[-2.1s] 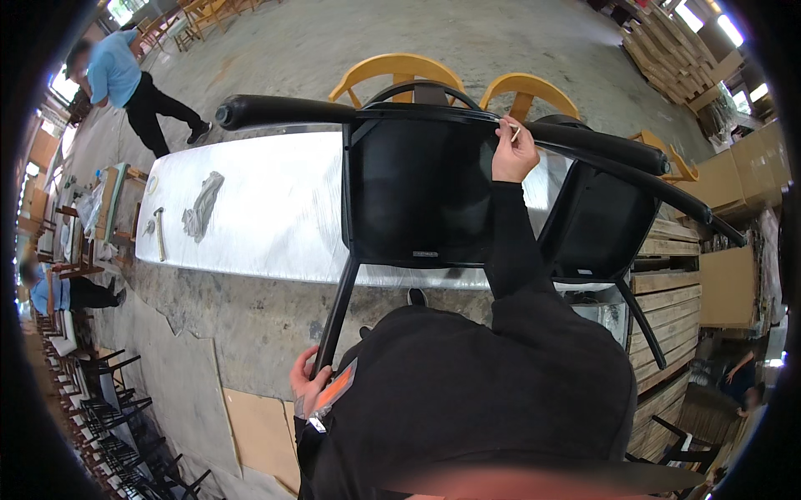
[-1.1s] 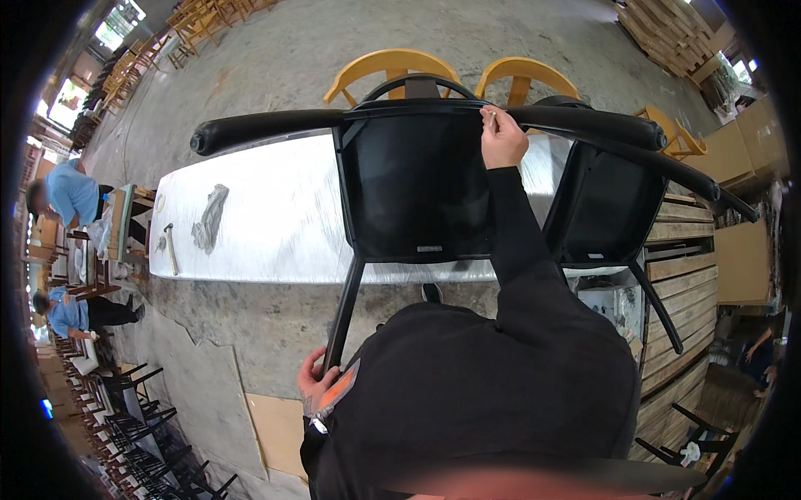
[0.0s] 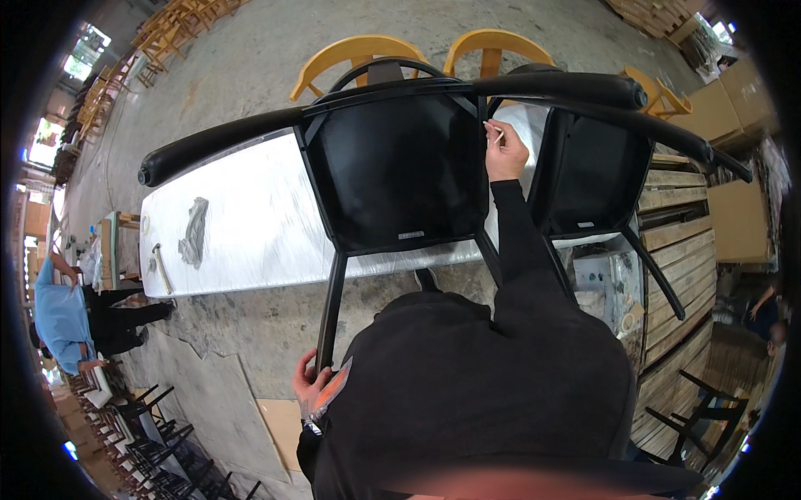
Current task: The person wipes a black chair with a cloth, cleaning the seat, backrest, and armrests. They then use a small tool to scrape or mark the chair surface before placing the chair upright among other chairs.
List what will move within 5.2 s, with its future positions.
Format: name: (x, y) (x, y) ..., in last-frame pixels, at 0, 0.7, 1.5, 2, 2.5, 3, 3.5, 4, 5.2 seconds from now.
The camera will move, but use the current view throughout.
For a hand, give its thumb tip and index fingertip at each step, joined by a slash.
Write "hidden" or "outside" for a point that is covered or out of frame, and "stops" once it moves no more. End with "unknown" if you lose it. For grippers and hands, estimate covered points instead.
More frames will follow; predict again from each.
small metal hex key: (496, 131) (501, 187) (487, 220) (486, 219) (463, 243) (457, 241) (450, 239) (377, 262) (349, 225)
right hand: (489, 124)/(492, 123) (494, 182)/(498, 182) (486, 223)/(490, 221) (486, 224)/(490, 222) (471, 251)/(468, 248) (466, 253)/(464, 252) (461, 258)/(451, 256) (381, 264)/(375, 263) (347, 216)/(347, 221)

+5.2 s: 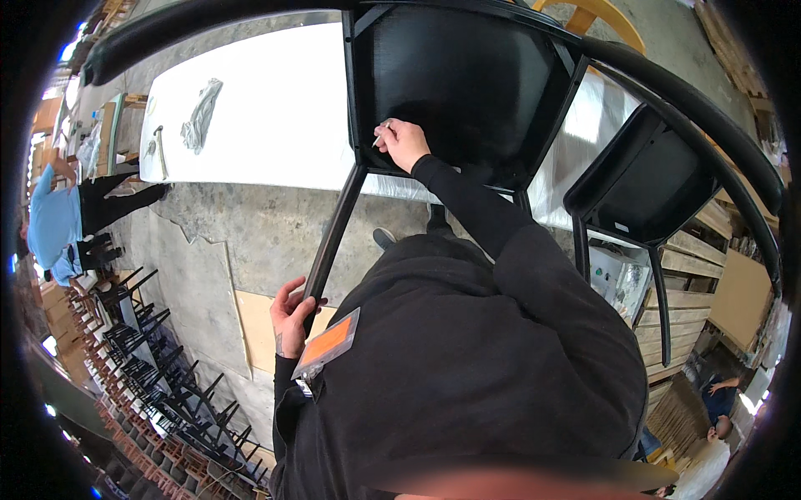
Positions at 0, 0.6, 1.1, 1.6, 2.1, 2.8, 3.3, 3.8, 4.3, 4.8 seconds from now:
black wooden chair: (461, 90) (456, 91) (454, 90) (452, 92) (452, 92) (457, 93) (452, 101) (448, 98) (452, 98) (443, 101)
small metal hex key: (379, 137) (401, 139) (394, 138) (395, 138) (389, 142) (494, 141) (497, 143) (558, 117) (598, 125) (550, 105)
right hand: (380, 127)/(378, 132) (404, 131)/(396, 137) (401, 128)/(392, 136) (393, 133)/(391, 139) (388, 136)/(387, 140) (490, 136)/(492, 139) (499, 147)/(505, 145) (559, 97)/(554, 113) (607, 110)/(597, 121) (556, 100)/(546, 101)

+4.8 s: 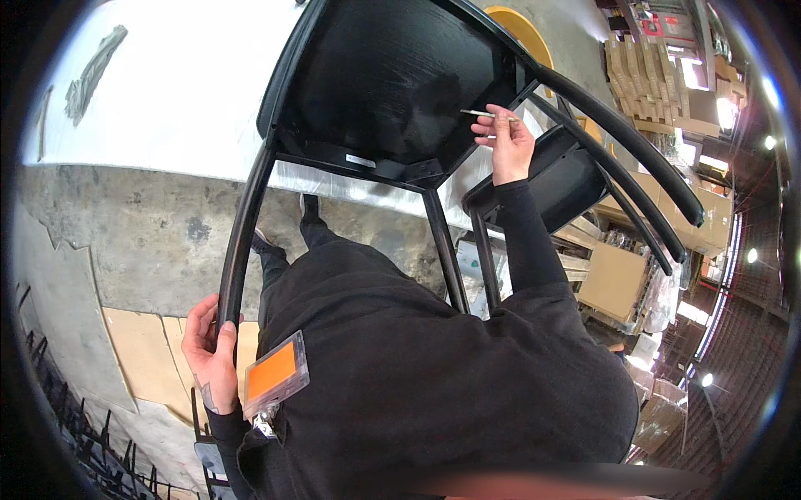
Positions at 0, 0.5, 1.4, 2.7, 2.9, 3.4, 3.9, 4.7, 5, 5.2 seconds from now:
black wooden chair: (393, 90) (382, 91) (376, 88) (404, 84) (403, 84) (400, 84) (402, 83) (394, 82) (387, 79) (385, 80)
small metal hex key: (491, 115) (496, 102) (509, 90) (497, 83) (496, 81) (490, 76) (464, 64) (336, 12) stops
left hand: (227, 326)/(215, 297) (234, 328)/(220, 294) (235, 329)/(221, 293) (225, 317)/(211, 288) (224, 317)/(210, 288) (221, 318)/(208, 289) (221, 317)/(207, 289) (216, 320)/(201, 291) (210, 317)/(197, 290) (210, 319)/(197, 291)
right hand: (500, 112)/(487, 110) (497, 101)/(494, 86) (506, 95)/(505, 79) (492, 86)/(488, 85) (491, 84)/(486, 82) (485, 79)/(482, 79) (460, 63)/(454, 63) (342, 4)/(332, 8) stops

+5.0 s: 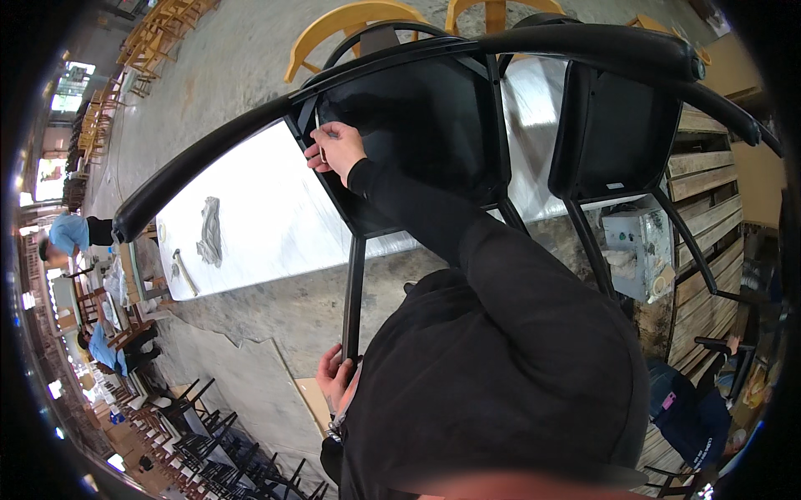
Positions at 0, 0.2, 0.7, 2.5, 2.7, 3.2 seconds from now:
black wooden chair: (407, 137) (406, 138) (411, 140) (376, 214) (378, 210) (398, 175)
small metal hex key: (319, 134) (319, 133) (325, 128) (364, 499) (351, 492) (342, 478)
left hand: (347, 360)/(337, 345) (348, 362)/(337, 346) (348, 362)/(337, 347) (362, 334)/(350, 319) (359, 336)/(347, 319) (357, 339)/(343, 323)
right hand: (313, 130)/(312, 135) (315, 128)/(314, 133) (320, 127)/(319, 131) (371, 497)/(365, 498) (362, 495)/(356, 492) (338, 420)/(335, 412)

